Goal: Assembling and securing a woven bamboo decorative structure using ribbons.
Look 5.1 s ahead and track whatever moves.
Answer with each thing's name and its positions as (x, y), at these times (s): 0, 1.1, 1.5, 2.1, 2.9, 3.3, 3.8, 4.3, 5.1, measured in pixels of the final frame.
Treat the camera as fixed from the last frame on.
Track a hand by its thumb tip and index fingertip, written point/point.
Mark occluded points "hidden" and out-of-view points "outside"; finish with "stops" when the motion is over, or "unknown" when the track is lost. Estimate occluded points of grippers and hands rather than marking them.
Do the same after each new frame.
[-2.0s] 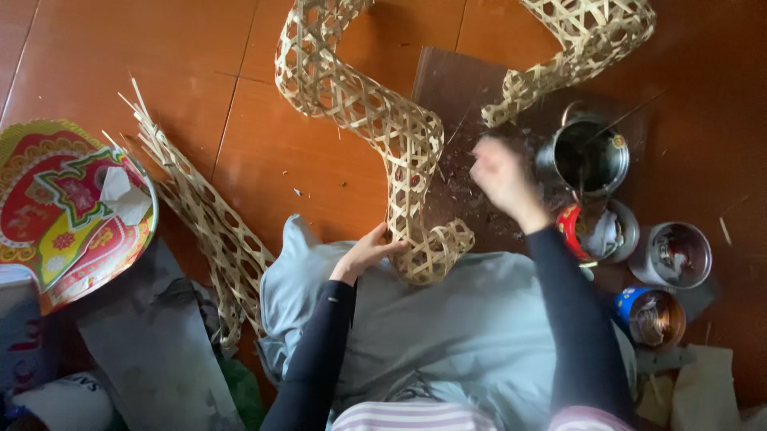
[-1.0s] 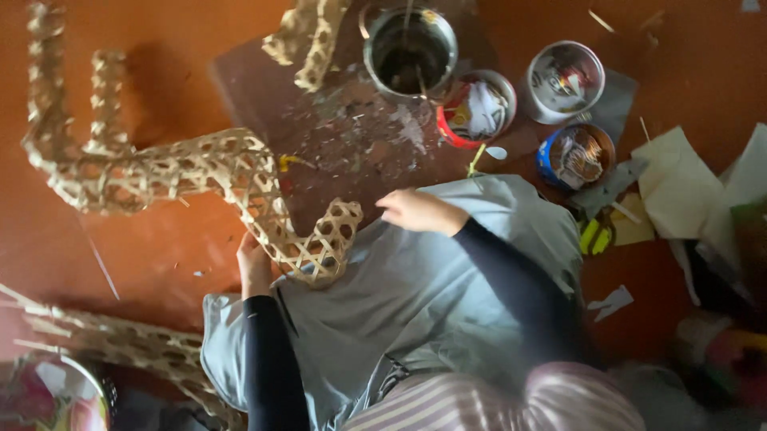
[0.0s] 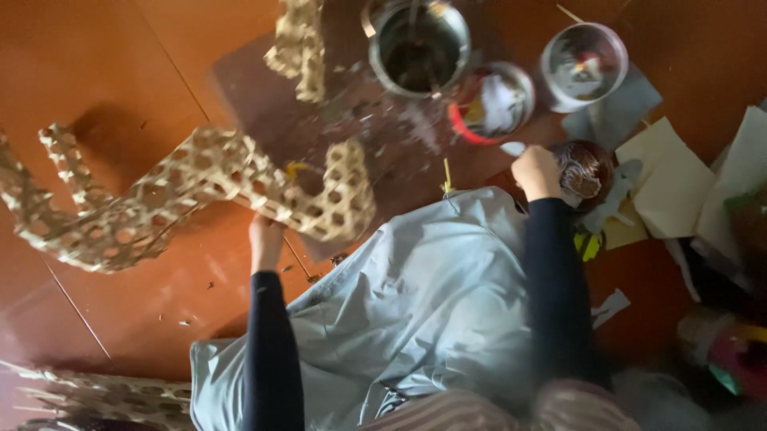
woven bamboo horse frame: (138, 215) (116, 243) (65, 319) (108, 231) (101, 320) (1, 336) (77, 274) (144, 254) (193, 243)
left hand: (283, 218)/(282, 207) (327, 318)/(314, 299) (240, 278)/(158, 274) (132, 277)/(25, 276) (172, 282)/(118, 260) (170, 272)/(116, 261) (123, 310)/(67, 315) (132, 392)/(45, 412) (133, 400)/(90, 389)
right hand: (521, 160)/(521, 171) (267, 273)/(264, 217) (241, 295)/(245, 254) (167, 314)/(168, 284) outside outside (71, 373)/outside (322, 185)/(319, 165) (291, 180)/(294, 171)

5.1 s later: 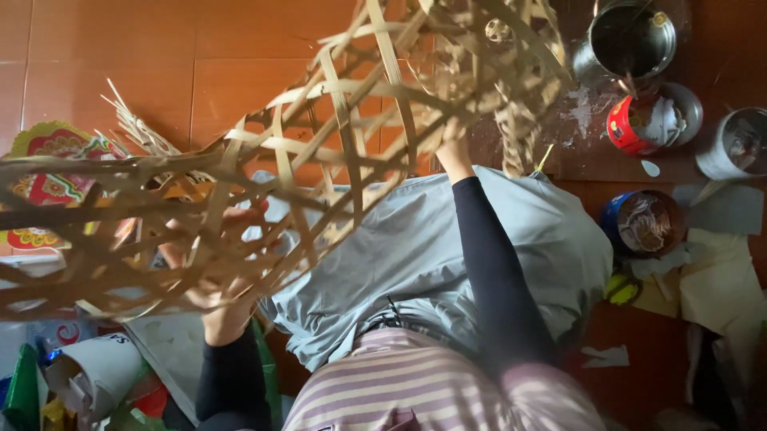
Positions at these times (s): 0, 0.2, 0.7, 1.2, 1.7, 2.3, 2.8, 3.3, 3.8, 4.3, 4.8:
woven bamboo horse frame: (348, 126) (326, 108) (349, 117) (328, 86) (365, 80) (306, 104) (397, 74) (414, 88) (388, 62) (227, 62) (152, 91)
narrow woven bamboo leg tube: hidden hidden hidden hidden (166, 206) (247, 180) (579, 213) (570, 215) (565, 194) (323, 142) (288, 127)
left hand: (271, 222)/(245, 193) (282, 206)/(250, 178) (295, 224)/(248, 187) (243, 202)/(208, 182) (209, 236)/(189, 236) (249, 190)/(242, 182) (327, 96)/(312, 84) (356, 128)/(358, 122) (334, 131)/(319, 104) (257, 132)/(186, 100) (209, 137)/(96, 116)
right hand: (424, 123)/(434, 116) (409, 163)/(413, 148) (432, 135)/(442, 114) (486, 134)/(499, 115) (498, 151)/(526, 123) (420, 192)/(414, 172) (692, 228)/(722, 205) (587, 199)/(610, 184) (594, 210)/(653, 140) (343, 165)/(329, 118) (314, 153)/(289, 103)

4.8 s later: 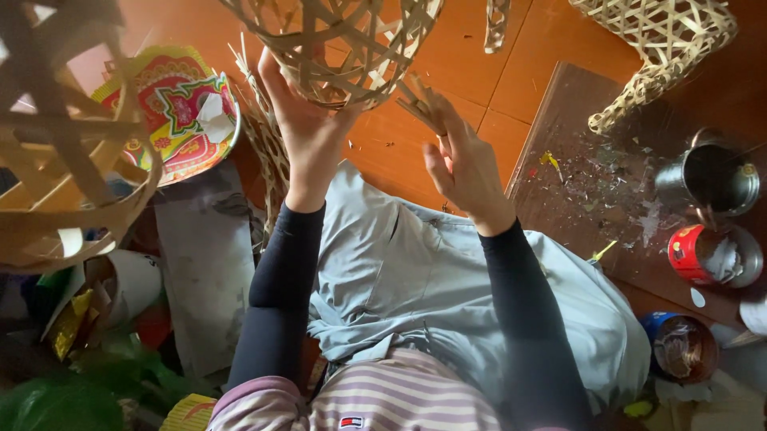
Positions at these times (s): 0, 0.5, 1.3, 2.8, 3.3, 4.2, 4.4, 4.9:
woven bamboo horse frame: (336, 42) (360, 50) (394, 72) hidden (430, 37) (438, 58) (437, 62) (406, 73)
narrow woven bamboo leg tube: (425, 114) (417, 117) (444, 122) (469, 136) (466, 123) (470, 137) (470, 136) (473, 141)
left hand: (362, 97)/(288, 45) (376, 105)/(304, 45) (403, 118)/(358, 75) unknown
right hand: (433, 144)/(440, 93) (419, 127)/(430, 85) (435, 121)/(436, 128) (464, 123)/(460, 101) (456, 119)/(454, 95) (465, 119)/(467, 86) (468, 114)/(463, 89) (453, 153)/(477, 103)

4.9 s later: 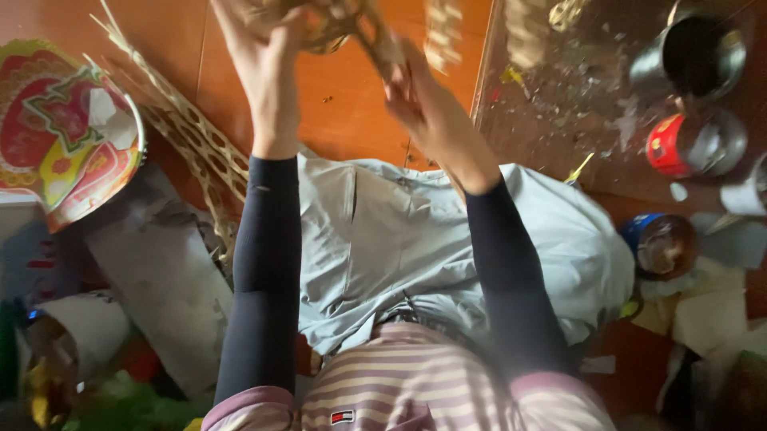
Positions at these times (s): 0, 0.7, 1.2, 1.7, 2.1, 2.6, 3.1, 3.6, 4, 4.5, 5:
woven bamboo horse frame: (312, 18) (474, 85) (463, 98) (420, 87) (407, 80) (437, 76) stops
narrow woven bamboo leg tube: (401, 84) (423, 180) (423, 203) (400, 196) stops
bundle of yellow ribbons: (578, 171) (578, 171) (578, 171) (578, 171) (578, 171) (588, 113) (513, 153) (472, 147) (470, 151) (462, 149) (456, 146)
green ribbon: hidden hidden hidden hidden hidden hidden (498, 154) (458, 152) (458, 156) (446, 159) (443, 153)
left hand: (292, 18)/outside (382, 108)/(376, 106) (410, 124)/(406, 121) (366, 125)/(358, 133) (320, 115)/(329, 118) (306, 143)/(289, 129) (460, 187)/(462, 138) (450, 169)/(454, 146) (447, 176)/(443, 167) (439, 172)/(429, 171) (434, 166)/(422, 164)
right hand: (388, 102)/(401, 38) (419, 179)/(423, 160) (413, 185)/(412, 174) (478, 200)/(491, 177) (561, 172)/(557, 175) (582, 119)/(578, 120) (544, 136)/(539, 126) (499, 170)/(501, 167) (459, 175)/(467, 170) (467, 177)/(470, 176) (473, 184)/(473, 183)

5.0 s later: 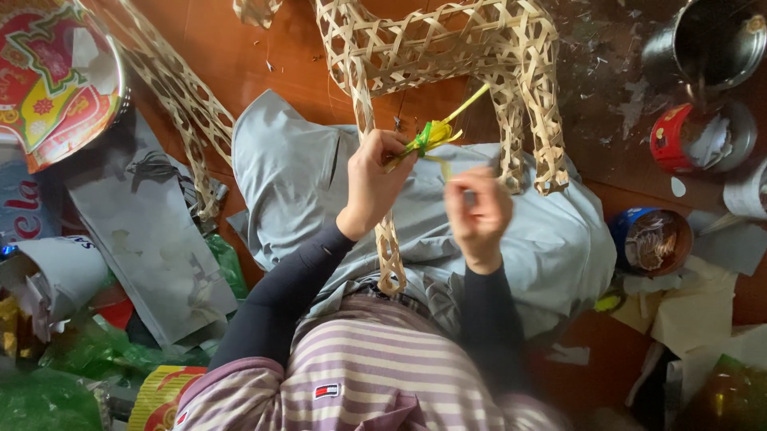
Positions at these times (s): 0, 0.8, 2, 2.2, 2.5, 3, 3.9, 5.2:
bundle of yellow ribbons: (436, 135) (446, 148) (425, 177) (437, 152) (449, 148) (442, 149) (438, 164) (472, 153)
green ribbon: (423, 140) (436, 151) (416, 177) (436, 156) (444, 153) (438, 157) (440, 163) (626, 167)
left hand: (413, 153)/(399, 151) (420, 167)/(416, 153) (408, 189)/(421, 179) (419, 169)/(429, 158) (429, 171)/(433, 151) (427, 169)/(431, 157) (425, 168)/(436, 162) (461, 143)/(471, 114)
right hand: (454, 178)/(453, 176) (452, 158)/(458, 159) (440, 169)/(447, 170) (448, 164)/(455, 161) (449, 162)/(460, 157) (442, 163)/(456, 153) (448, 160)/(448, 154) (653, 224)/(662, 210)

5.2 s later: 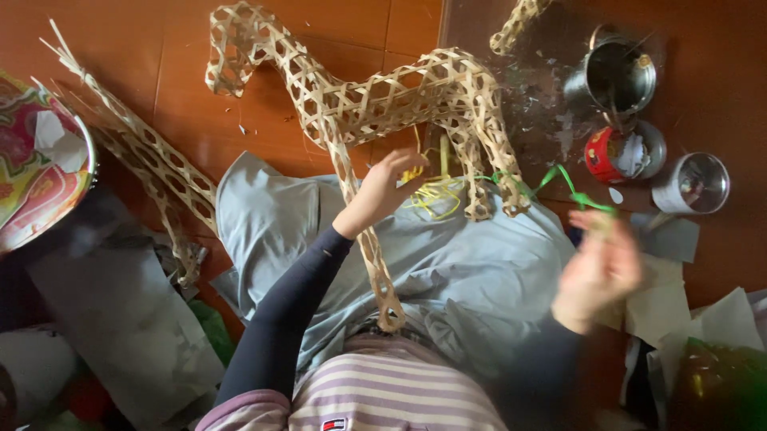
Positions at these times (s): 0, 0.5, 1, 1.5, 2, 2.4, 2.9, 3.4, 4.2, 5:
bundle of yellow ribbons: (431, 189) (453, 187) stops
green ribbon: (566, 186) (536, 172) (530, 168) (505, 139) (394, 191) hidden hidden hidden (435, 206) (435, 206)
left hand: (422, 182)/(427, 156) (371, 162)/(377, 152) (359, 165)/(365, 160) (366, 184)/(371, 175) (366, 195)/(371, 191) (378, 198)/(383, 191) (380, 194)/(377, 193) (379, 187)/(376, 188) (365, 180)/(365, 152) (361, 182)/(361, 148)
right hand: (595, 230)/(598, 217) (428, 199)/(426, 190) (503, 196)/(513, 182) (479, 171)/(480, 163) (412, 190)/(411, 186) (409, 188)/(407, 174) (390, 199)/(390, 192) (385, 190)/(382, 187) (382, 146)/(386, 149) (377, 149)/(378, 150)

